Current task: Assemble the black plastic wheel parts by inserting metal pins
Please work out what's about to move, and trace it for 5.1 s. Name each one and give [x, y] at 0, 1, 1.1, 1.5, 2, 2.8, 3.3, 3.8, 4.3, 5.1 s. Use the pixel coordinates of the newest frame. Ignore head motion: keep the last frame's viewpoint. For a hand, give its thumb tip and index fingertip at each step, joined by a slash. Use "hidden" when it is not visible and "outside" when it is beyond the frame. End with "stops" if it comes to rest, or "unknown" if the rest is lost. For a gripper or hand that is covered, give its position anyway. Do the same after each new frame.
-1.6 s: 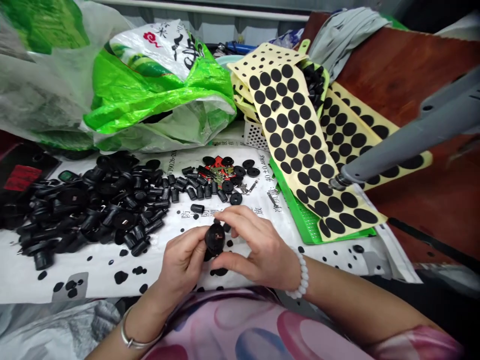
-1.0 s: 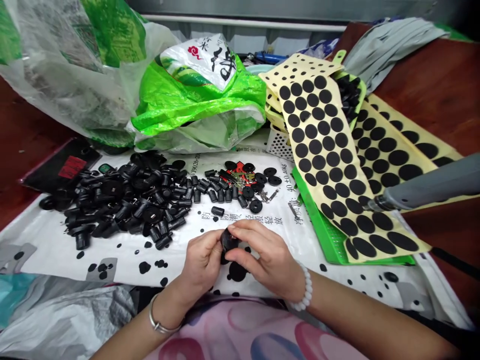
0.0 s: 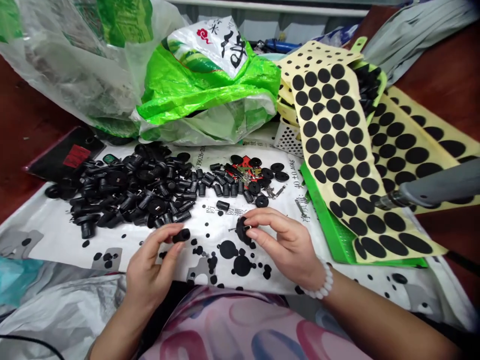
black plastic wheel disc with pin: [243, 230] [234, 243] [236, 245] [236, 251] [237, 242] [231, 223] [211, 207] [179, 196] [231, 220] [237, 233]
black plastic sleeve: [181, 236] [221, 241] [222, 242] [227, 247] [228, 244] [213, 226] [205, 215] [173, 200] [223, 225] [229, 236]
left hand: [179, 242]/[179, 230] [220, 246]/[229, 231] [219, 246]/[230, 230] [225, 249]/[236, 235] [231, 248]/[240, 242] [222, 234]/[228, 223] [206, 219]/[205, 207] [178, 199]/[175, 193] [225, 233]/[231, 223] [226, 240]/[234, 229]
right hand: [249, 229]/[244, 228] [244, 247]/[238, 242] [241, 257]/[236, 233] [239, 259]/[230, 236] [241, 264]/[231, 232] [217, 233]/[229, 223] [280, 191]/[277, 190] [287, 193]/[287, 195] [232, 235]/[220, 207] [231, 239]/[226, 234]

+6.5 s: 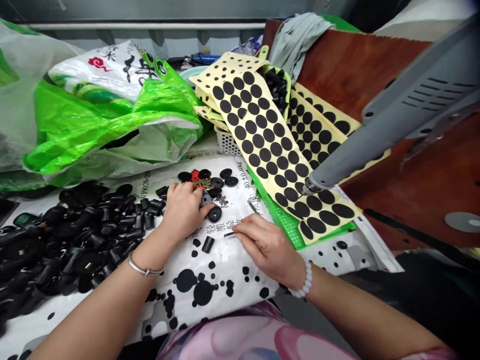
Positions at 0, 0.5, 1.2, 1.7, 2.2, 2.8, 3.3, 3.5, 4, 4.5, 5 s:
black plastic wheel disc: [205, 200] [213, 213] [204, 241] [207, 243] [208, 245] [209, 255] [201, 250] [202, 250] [197, 254] stops
metal pin: [230, 234] [233, 221] [214, 243] [211, 241] [210, 240] [205, 242] [201, 244] [200, 242] hidden hidden hidden
left hand: [212, 203]/[204, 195] [218, 219]/[213, 199] [216, 246]/[201, 229] [219, 251]/[205, 231] [221, 258]/[204, 238] [225, 273]/[209, 255] [210, 266]/[206, 237] [195, 258]/[203, 237] [190, 257]/[197, 238] [189, 259]/[190, 234] [187, 259]/[188, 247]
right hand: [241, 233]/[229, 232] [243, 222]/[237, 222] [221, 244]/[218, 248] [214, 247]/[208, 245] [213, 244]/[209, 246] [214, 251]/[209, 259] [206, 249]/[204, 246] [203, 250]/[203, 246] [197, 271]/[188, 240] [203, 270]/[189, 235] [198, 273]/[188, 249]

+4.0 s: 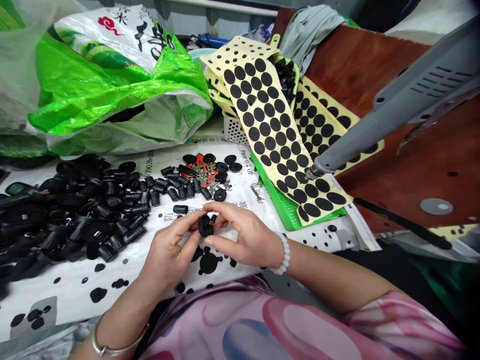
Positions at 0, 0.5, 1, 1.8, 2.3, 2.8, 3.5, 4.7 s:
black plastic wheel disc: [206, 226] [206, 226] [208, 229] [203, 231] [209, 217] [201, 223] [194, 242] [201, 242]
metal pin: hidden hidden hidden [207, 230] [201, 223] [191, 230] hidden [205, 242]
black plastic sleeve: hidden hidden hidden hidden [135, 234] [174, 234] [186, 243] [193, 245]
left hand: [200, 228]/[207, 212] [199, 230]/[200, 208] [196, 232]/[197, 221] [187, 236]/[190, 222] [140, 237]/[134, 230] [179, 236]/[177, 222] [185, 244]/[192, 230] [194, 248]/[198, 247]
right hand: [209, 239]/[201, 210] [213, 239]/[201, 207] [208, 242]/[198, 221] [211, 228]/[207, 230] [215, 214]/[216, 211] [210, 220]/[208, 219] [204, 244]/[196, 242] [199, 263]/[192, 233]

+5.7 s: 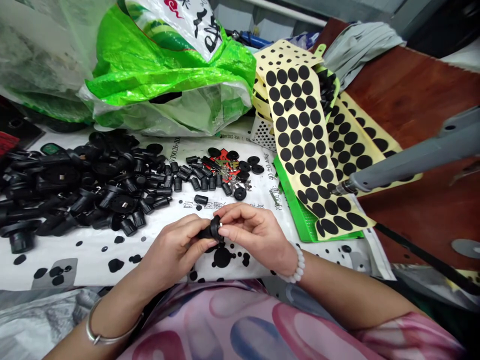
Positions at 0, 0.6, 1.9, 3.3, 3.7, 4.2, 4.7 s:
left hand: [211, 237]/[212, 236] [215, 240]/[217, 232] [202, 236]/[208, 224] [210, 244]/[212, 241] [205, 233]/[215, 216] [207, 239]/[208, 223] [200, 219]/[206, 242]
right hand: [219, 232]/[221, 229] [227, 237]/[219, 233] [212, 257]/[214, 224] [221, 238]/[222, 241] [227, 231]/[227, 232] [229, 233]/[230, 235] [227, 240]/[227, 229]

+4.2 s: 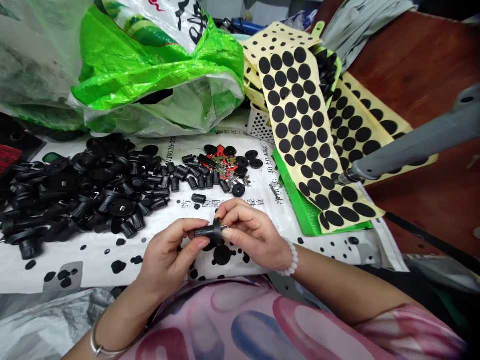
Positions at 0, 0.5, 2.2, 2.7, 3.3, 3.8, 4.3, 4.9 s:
black plastic wheel disc: [242, 162] [242, 162] [253, 155] [239, 157] [195, 205] [193, 210] [187, 222] [180, 221]
left hand: [203, 238]/[204, 222] [194, 219]/[202, 241] unknown
right hand: [223, 232]/[224, 233] [219, 239]/[221, 228] [252, 165]/[251, 163] [236, 163]/[233, 155] [232, 183]/[227, 180] [227, 187]/[224, 187] [236, 181]/[225, 179] [214, 215]/[218, 212]

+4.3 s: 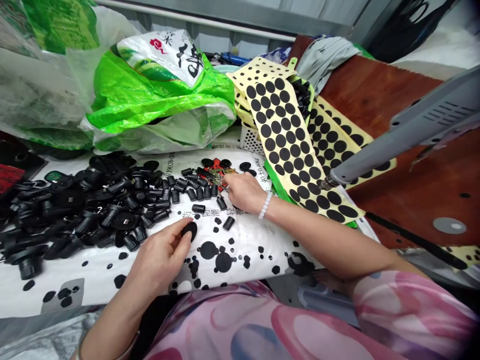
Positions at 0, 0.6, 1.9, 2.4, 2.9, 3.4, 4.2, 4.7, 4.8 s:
black plastic wheel disc: [189, 231] [182, 231] [201, 240] [202, 241] [205, 243] [206, 246] [209, 248] [214, 236] [220, 228]
metal pin: hidden [209, 220] hidden hidden hidden [207, 244] [205, 242] [204, 240] [223, 228]
left hand: [193, 233]/[192, 220] [185, 236]/[173, 220] [202, 248]/[205, 228] [206, 249]/[204, 230] [199, 251]/[207, 229] [198, 248]/[208, 243] [203, 249]/[215, 249] [192, 240]/[199, 225] [176, 226]/[176, 211]
right hand: [233, 191]/[223, 189] [214, 224]/[218, 221] [204, 238]/[202, 237] [201, 243]/[204, 240] [203, 244]/[207, 245] [200, 269]/[198, 236] [215, 252]/[211, 254] [223, 241]/[217, 239] [225, 234]/[221, 232]

